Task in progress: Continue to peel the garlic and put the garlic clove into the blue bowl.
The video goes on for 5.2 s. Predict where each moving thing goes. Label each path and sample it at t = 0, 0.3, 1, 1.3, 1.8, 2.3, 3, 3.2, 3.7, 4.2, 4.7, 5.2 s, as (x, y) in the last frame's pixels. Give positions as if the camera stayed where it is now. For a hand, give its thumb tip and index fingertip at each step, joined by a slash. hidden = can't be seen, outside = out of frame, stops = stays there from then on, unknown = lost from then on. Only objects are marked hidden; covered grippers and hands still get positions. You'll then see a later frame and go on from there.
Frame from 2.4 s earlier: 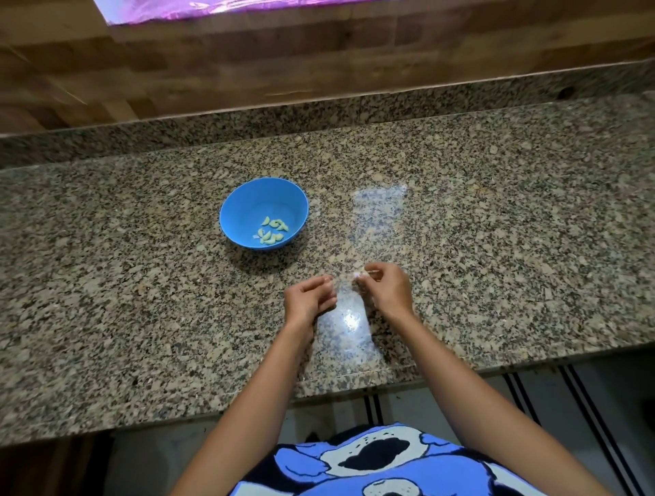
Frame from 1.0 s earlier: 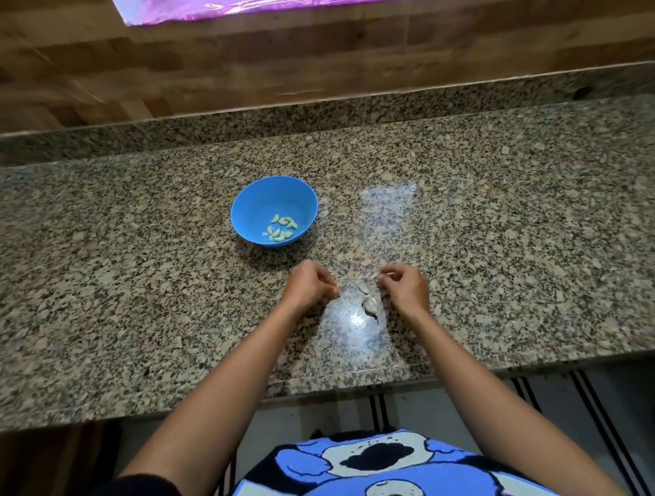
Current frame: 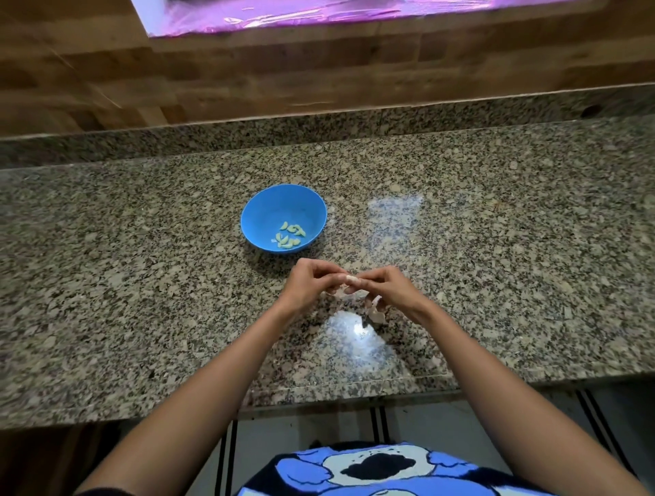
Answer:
garlic clove: (347, 276) (348, 277) (354, 274) (354, 277) (353, 280) (352, 287) (353, 286) (353, 287) (350, 289) (348, 282) (305, 293) hidden
papery garlic skins: hidden hidden hidden hidden hidden hidden hidden hidden hidden hidden (387, 274) (405, 295)
left hand: (345, 278)/(349, 274) (344, 273)/(344, 281) (347, 269)/(347, 270) (348, 276)/(351, 274) (347, 282)/(349, 286) (339, 293)/(338, 288) (346, 284)/(350, 288) (347, 285)/(351, 291) (345, 289)/(345, 279) (342, 290)/(346, 281) (298, 292)/(303, 283) (366, 301)/(389, 290)
right hand: (350, 282)/(345, 285) (347, 284)/(346, 288) (356, 277)/(346, 281) (358, 279)/(353, 288) (354, 280)/(350, 288) (356, 286)/(353, 296) (356, 283)/(353, 295) (355, 284)/(351, 295) (354, 287)/(352, 298) (352, 280)/(347, 286) (387, 279)/(382, 286) (412, 292)/(408, 293)

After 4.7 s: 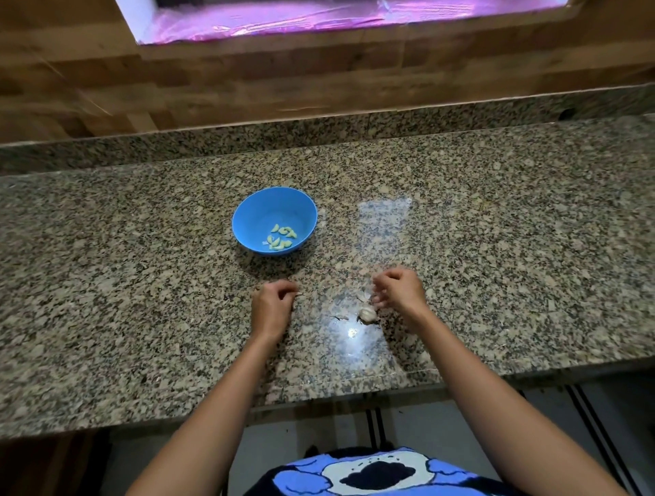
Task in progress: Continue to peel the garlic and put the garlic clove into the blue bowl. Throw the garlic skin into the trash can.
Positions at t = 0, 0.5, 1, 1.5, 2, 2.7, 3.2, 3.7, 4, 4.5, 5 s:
papery garlic skins: (377, 272) (395, 293) (379, 286) (355, 309) (367, 293) (321, 276) outside outside outside outside hidden
left hand: (290, 293)/(295, 284) (357, 300)/(380, 288) (329, 288)/(339, 276) (343, 338)/(357, 319) (315, 284)/(322, 279) (317, 337)/(321, 336) outside outside outside outside outside
right hand: (377, 277)/(373, 284) (402, 289)/(398, 290) (382, 290)/(378, 285) (363, 312)/(358, 300) (370, 302)/(368, 291) (324, 279)/(321, 277) outside outside outside outside outside

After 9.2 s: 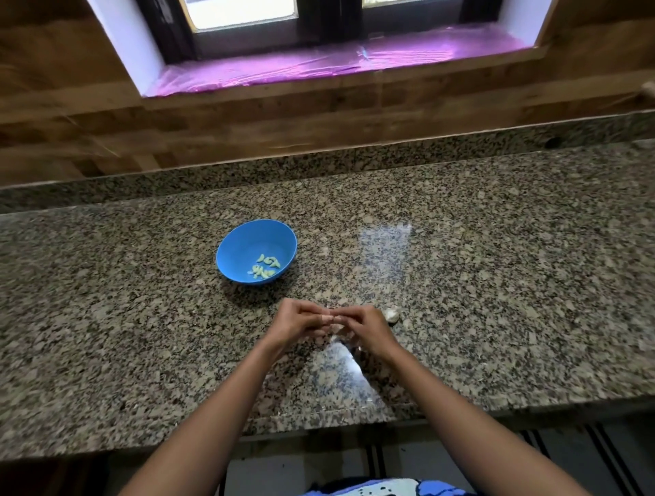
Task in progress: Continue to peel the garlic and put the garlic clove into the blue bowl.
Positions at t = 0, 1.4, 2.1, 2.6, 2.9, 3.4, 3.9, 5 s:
garlic clove: (333, 318) (311, 295) (323, 314) (320, 302) hidden hidden hidden hidden
papery garlic skins: hidden (319, 316) (325, 329) (364, 328) (360, 333) (332, 344) (368, 346) outside
left hand: (327, 319)/(329, 316) (305, 291)/(309, 305) (318, 320)/(320, 308) (313, 310)/(319, 293) (339, 335)/(349, 312) (324, 341)/(326, 331) (339, 327)/(337, 303) outside
right hand: (336, 318)/(327, 310) (320, 315)/(318, 325) (326, 315)/(320, 321) (367, 322)/(360, 329) (365, 328)/(361, 332) (339, 344)/(334, 347) (371, 344)/(369, 345) outside

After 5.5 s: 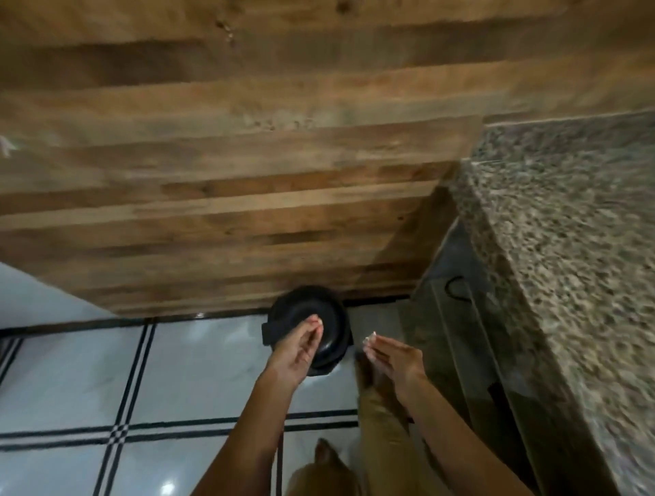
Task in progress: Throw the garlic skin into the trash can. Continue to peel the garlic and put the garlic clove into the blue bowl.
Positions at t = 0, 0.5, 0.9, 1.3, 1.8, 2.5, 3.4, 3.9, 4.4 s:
papery garlic skins: (370, 336) (353, 330) (326, 310) hidden hidden hidden hidden hidden hidden
left hand: (317, 324)/(319, 319) (329, 313)/(328, 313) (318, 310)/(317, 300) (306, 316)/(305, 316) (430, 274)/(442, 274) outside outside outside unknown
right hand: (376, 344)/(369, 339) (354, 335)/(352, 337) (323, 299)/(321, 315) (324, 298)/(311, 313) (461, 298)/(449, 291) unknown

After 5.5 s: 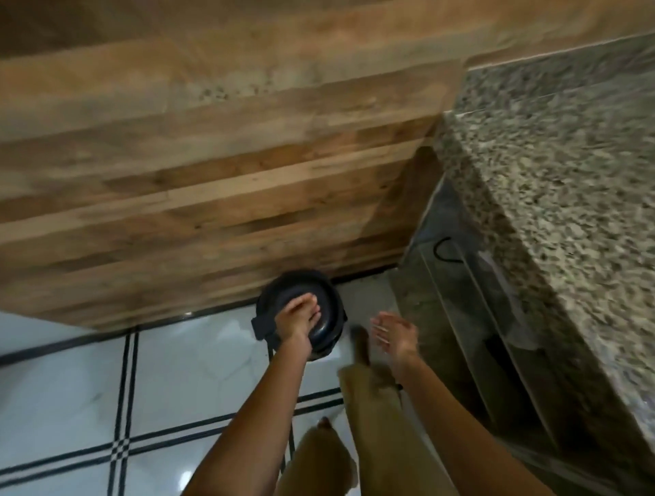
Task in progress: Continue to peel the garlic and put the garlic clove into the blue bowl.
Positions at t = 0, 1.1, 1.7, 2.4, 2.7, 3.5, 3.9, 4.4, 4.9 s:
left hand: (318, 300)/(317, 300) (293, 292)/(298, 287) (491, 272)/(499, 270) unknown
right hand: (383, 319)/(376, 318) (347, 291)/(342, 295) (527, 299)/(516, 289) unknown

